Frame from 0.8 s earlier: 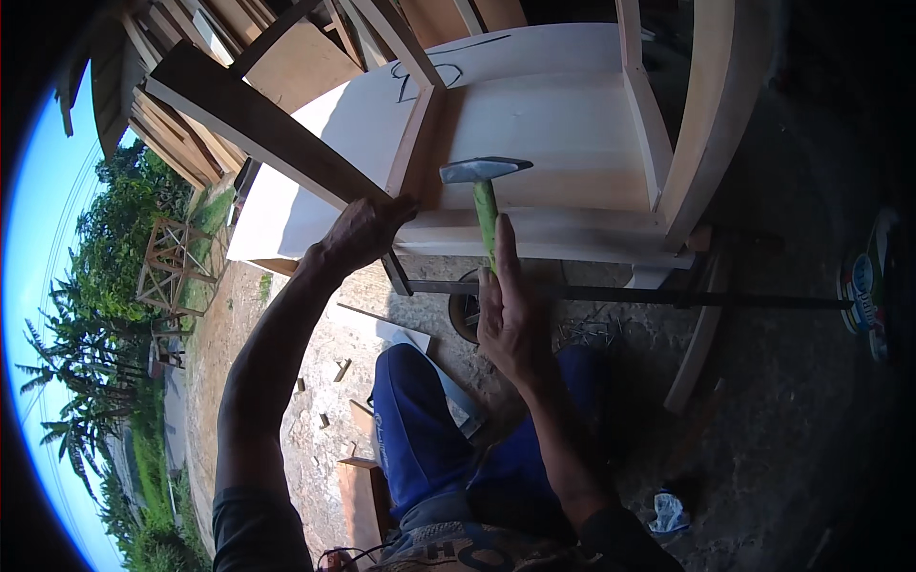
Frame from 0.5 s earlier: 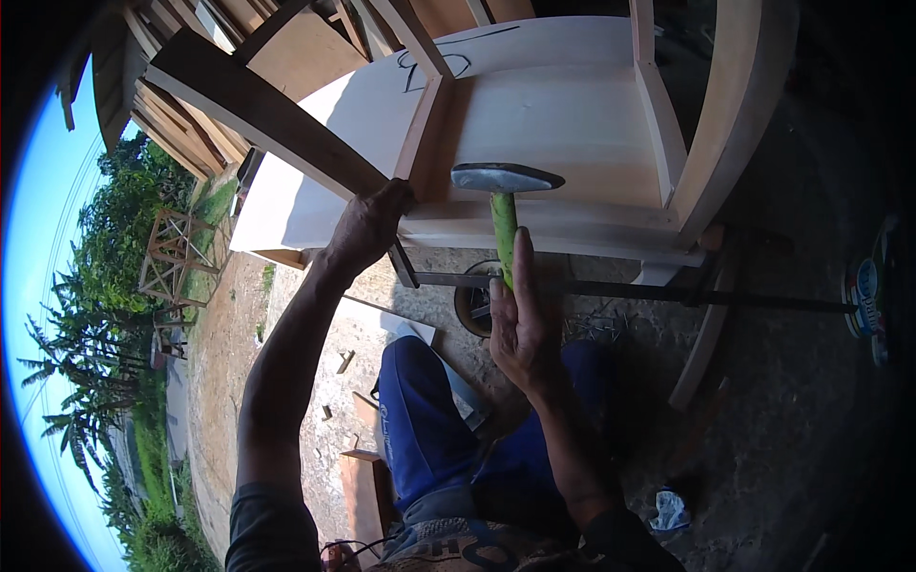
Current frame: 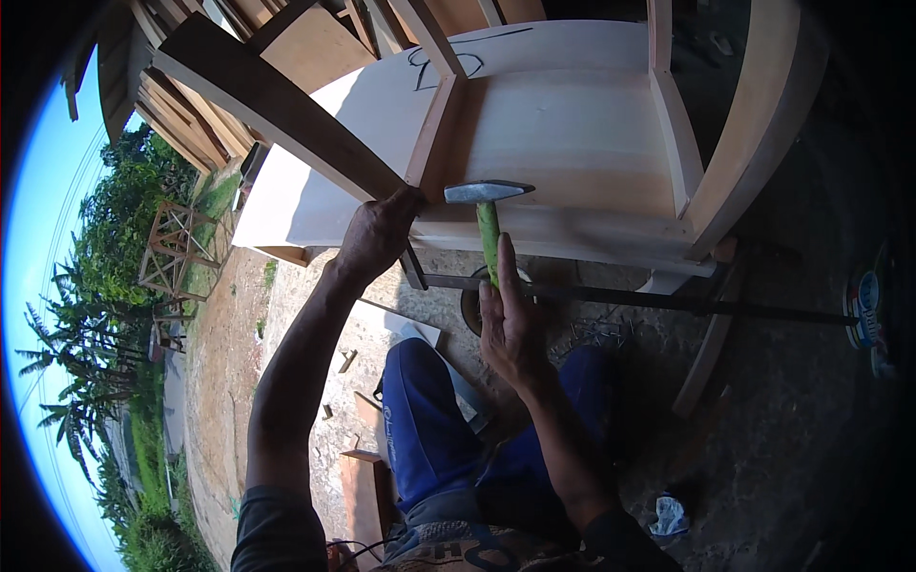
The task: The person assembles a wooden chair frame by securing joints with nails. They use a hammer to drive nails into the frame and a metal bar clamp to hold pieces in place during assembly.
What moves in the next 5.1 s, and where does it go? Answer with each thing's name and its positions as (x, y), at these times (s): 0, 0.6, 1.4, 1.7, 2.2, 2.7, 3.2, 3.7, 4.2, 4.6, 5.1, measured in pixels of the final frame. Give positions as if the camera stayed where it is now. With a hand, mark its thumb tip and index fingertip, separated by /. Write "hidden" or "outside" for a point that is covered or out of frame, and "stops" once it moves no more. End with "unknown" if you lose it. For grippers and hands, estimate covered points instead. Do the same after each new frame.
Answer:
green-handled hammer: (488, 223) (479, 206) (751, 251) (740, 228) (663, 137) (659, 191) (637, 152) (634, 122) (671, 187) (673, 363) (659, 410)
left hand: (415, 209)/(420, 203) (424, 206)/(428, 201) (657, 205)/(661, 210) (677, 216)/(677, 218) (682, 223)/(678, 223) (686, 223)/(679, 225) (688, 235)/(683, 232) (685, 225)/(678, 225) (682, 226)/(679, 227) (653, 360)/(655, 368) (589, 299)/(600, 267)
right hand: (485, 291)/(508, 236) (486, 279)/(506, 220) (739, 349)/(774, 270) (760, 345)/(773, 241) (748, 267)/(709, 153) (747, 276)/(702, 180) (736, 275)/(680, 173) (749, 281)/(677, 158) (740, 297)/(715, 194) (655, 385)/(665, 375) (629, 417)/(626, 418)

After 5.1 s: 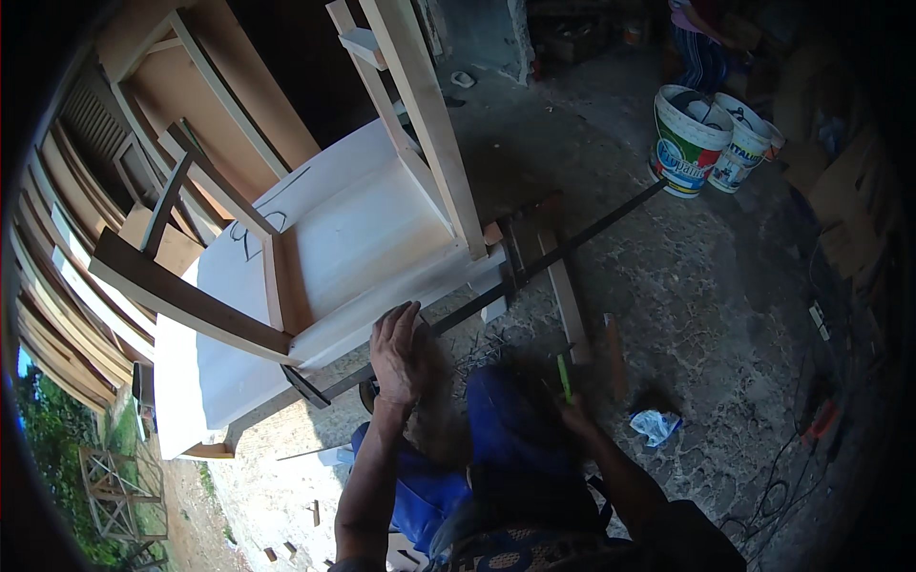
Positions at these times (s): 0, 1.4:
long wooden slat: (564, 295) (568, 314)
left hand: (424, 332)/(414, 307) (389, 290)/(379, 264)
right hand: (546, 397)/(546, 400) (588, 366)/(585, 357)

